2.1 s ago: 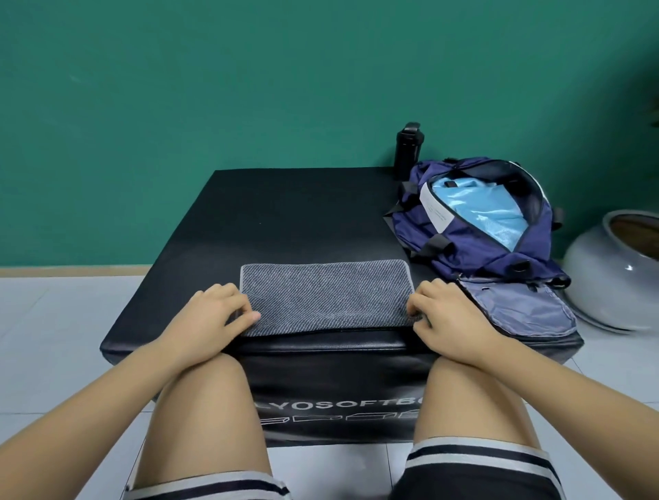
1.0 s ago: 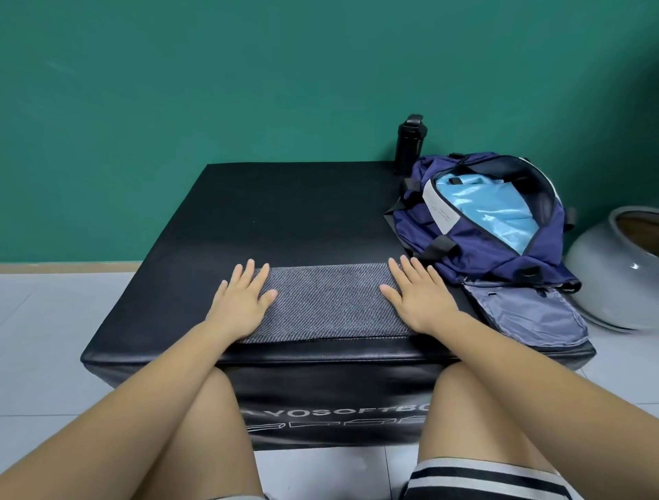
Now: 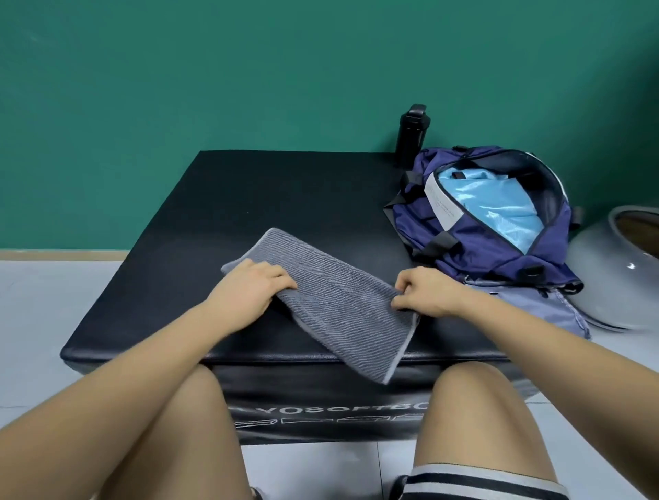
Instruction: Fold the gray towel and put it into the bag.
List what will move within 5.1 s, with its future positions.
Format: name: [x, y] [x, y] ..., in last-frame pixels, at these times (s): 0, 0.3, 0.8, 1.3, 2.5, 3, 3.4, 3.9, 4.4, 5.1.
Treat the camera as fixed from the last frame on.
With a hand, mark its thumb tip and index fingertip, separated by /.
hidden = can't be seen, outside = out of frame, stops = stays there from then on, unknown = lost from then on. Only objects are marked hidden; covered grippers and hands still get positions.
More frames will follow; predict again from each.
gray towel with plaid stripe: [329, 301] [321, 299] [316, 298] [318, 297] [324, 305] [326, 307] [326, 310] [402, 236] [511, 161] [490, 198]
purple duffel bag: [486, 220] [486, 220] [486, 220] [486, 220] [486, 220] [486, 220] [486, 220] [486, 220] [486, 220] [499, 227]
left hand: [265, 294]/[291, 289] [292, 258]/[313, 249] [275, 315]/[297, 301] [276, 406]/[303, 344] [308, 274]/[295, 262] [314, 281]/[289, 274] [320, 276]/[314, 272] [398, 187]/[403, 188] [458, 166]/[445, 161] [483, 227]/[477, 228]
right hand: [395, 305]/[403, 298] [357, 348]/[378, 341] [346, 350]/[350, 329] [364, 374]/[342, 346] [352, 269]/[367, 283] [352, 270]/[367, 268] [343, 279]/[356, 266] [428, 235]/[413, 224] [532, 137]/[536, 131] [512, 189]/[531, 178]

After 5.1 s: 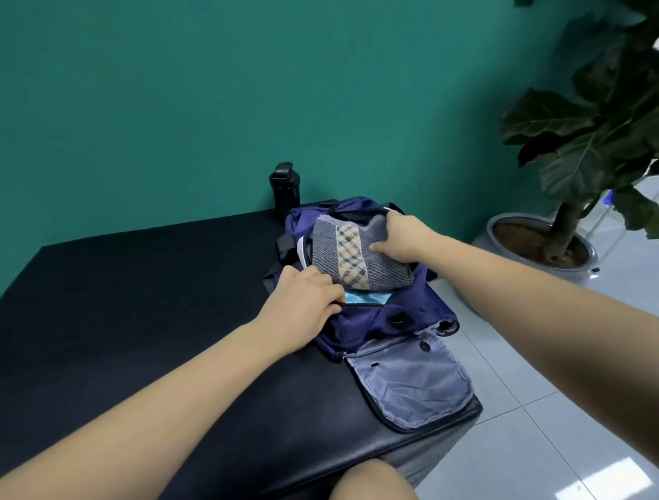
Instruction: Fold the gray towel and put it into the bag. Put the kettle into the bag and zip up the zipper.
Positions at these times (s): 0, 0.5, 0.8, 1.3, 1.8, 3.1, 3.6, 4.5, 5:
gray towel with plaid stripe: [358, 255] [344, 252] [344, 264] [347, 266] [364, 275] [356, 276] stops
purple duffel bag: [362, 294] [356, 289] [355, 288] [354, 283] [360, 283] [345, 291] stops
black water bottle (kettle): [285, 191] [285, 191] [285, 191] [285, 191] [285, 191] [282, 195] [280, 194] [367, 213] [477, 309]
left hand: [342, 301]/[339, 302] [335, 307]/[332, 306] [327, 304]/[327, 303] [323, 291]/[324, 293] [361, 325]/[355, 294] [233, 292]/[232, 286] [233, 292]/[232, 287] [269, 342]/[270, 328] [378, 369]/[384, 355]
right hand: [371, 246]/[389, 231] [365, 282]/[343, 246] [369, 302]/[328, 285] [400, 291]/[382, 270] [416, 276]/[389, 275] [267, 199]/[284, 165] [265, 193]/[279, 169] [357, 218]/[386, 158] [464, 324]/[503, 259]

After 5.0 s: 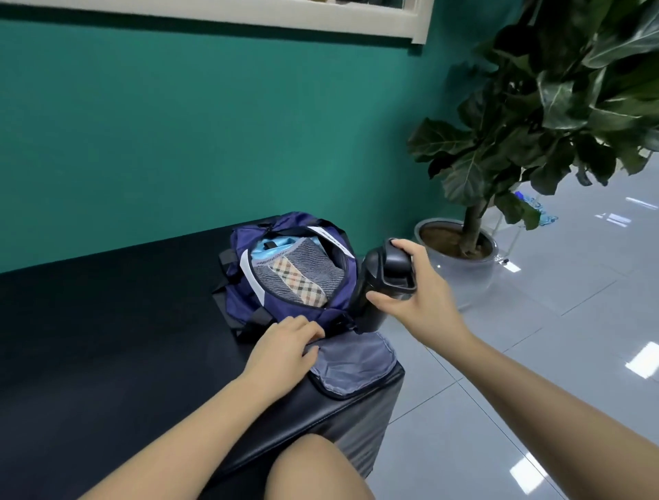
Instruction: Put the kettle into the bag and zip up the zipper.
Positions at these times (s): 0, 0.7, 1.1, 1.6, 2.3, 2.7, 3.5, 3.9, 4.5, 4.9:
purple duffel bag: [291, 280] [289, 278] [295, 277] [292, 263] [290, 265] [292, 264] [296, 259] [288, 265] [280, 262] [260, 274]
black water bottle (kettle): [381, 286] [370, 317] [355, 310] [319, 287] [318, 287] [313, 292] [313, 289] [307, 303] stops
left hand: [316, 349]/[321, 337] [311, 322]/[315, 300] [302, 269]/[299, 266] [292, 237]/[288, 238] [308, 274]/[291, 264] [292, 265]/[287, 263] [298, 259]/[290, 263] [292, 285]/[283, 284] [253, 303]/[245, 309] [164, 297]/[172, 295]
right hand: [370, 296]/[390, 245] [352, 335]/[375, 308] [340, 331]/[361, 302] [307, 306]/[337, 286] [304, 313]/[333, 278] [304, 319]/[333, 285] [300, 302]/[329, 291] [321, 301]/[332, 299] [352, 287]/[356, 294] [274, 323]/[286, 330]

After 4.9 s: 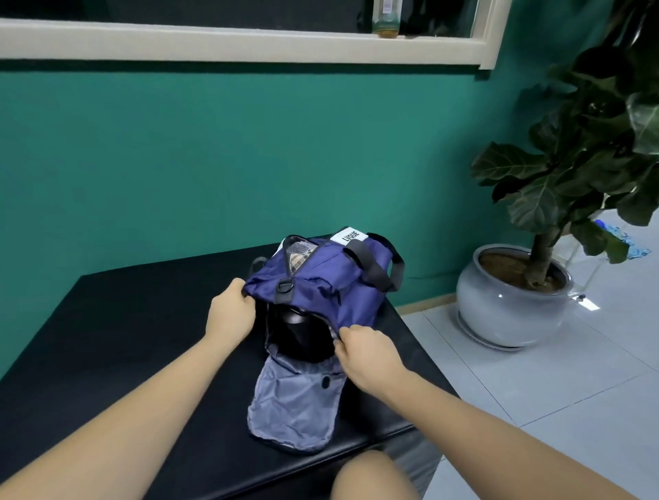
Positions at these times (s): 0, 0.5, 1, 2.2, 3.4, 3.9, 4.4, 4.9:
purple duffel bag: [321, 289] [280, 326] [266, 333] [274, 338] [289, 331] [287, 330] [283, 331] [276, 336]
left hand: [242, 301]/[248, 301] [199, 299]/[196, 291] [182, 300]/[183, 297] [305, 267]/[307, 274] [377, 255]/[373, 252] [365, 247]/[356, 252] [284, 256]/[273, 265] [242, 265]/[230, 275]
right hand: [336, 336]/[346, 345] [213, 403]/[210, 397] [177, 364]/[191, 366] [342, 280]/[352, 284] [389, 253]/[396, 258] [387, 257]/[396, 259] [388, 256]/[392, 261] [320, 258]/[323, 248]

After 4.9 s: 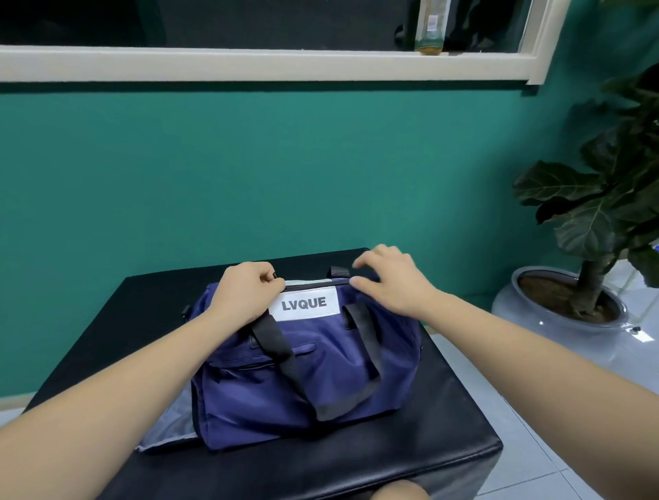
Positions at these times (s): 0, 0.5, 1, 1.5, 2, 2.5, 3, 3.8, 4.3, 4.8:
purple duffel bag: [306, 356] [298, 356] [298, 355] [298, 356] [302, 355] [298, 356] [297, 361] [289, 352] [243, 359] [235, 374]
left hand: [276, 281]/[265, 291] [235, 283]/[223, 295] [177, 307]/[171, 322] [186, 342]/[179, 375] [189, 350]/[179, 377] [185, 353]/[174, 379] [189, 363]/[182, 381] [248, 402]/[249, 391] [210, 446]/[208, 431] [216, 465]/[214, 459]
right hand: [354, 278]/[357, 268] [313, 287]/[319, 284] [314, 290]/[313, 285] [217, 364]/[241, 372] [218, 362]/[233, 366] [285, 352]/[297, 362] [335, 334]/[344, 341] [384, 360]/[389, 378] [228, 445]/[247, 453] [231, 461]/[226, 477]

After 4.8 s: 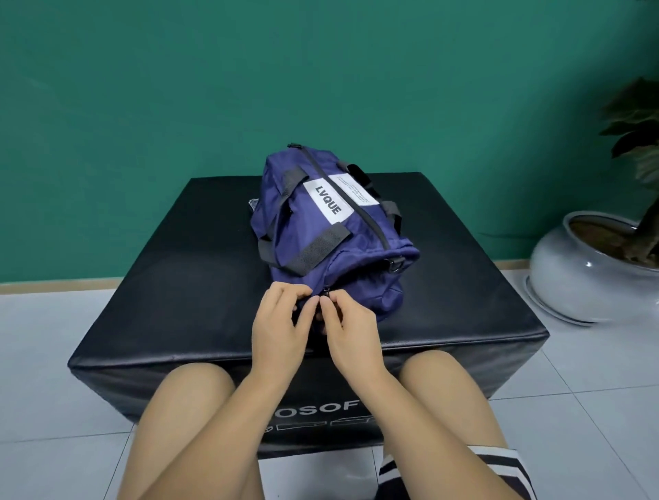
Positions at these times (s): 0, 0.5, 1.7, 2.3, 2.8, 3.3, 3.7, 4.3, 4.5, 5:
purple duffel bag: [329, 232] [327, 242] [305, 238] [301, 240] [296, 243] [284, 243] [287, 241] [286, 242] stops
left hand: [312, 301]/[311, 296] [277, 290]/[278, 292] [312, 315]/[285, 280] [293, 309]/[267, 306] [274, 295]/[266, 319] [221, 286]/[222, 300] [275, 283]/[271, 276] [256, 251]/[253, 263] stops
right hand: [326, 297]/[321, 309] [384, 284]/[384, 306] [353, 299]/[358, 309] [314, 314]/[321, 323] [349, 280]/[364, 256] [328, 257]/[344, 275] [311, 267]/[330, 258] [319, 247]/[334, 240] [307, 243]/[306, 227] [307, 232]/[309, 231]

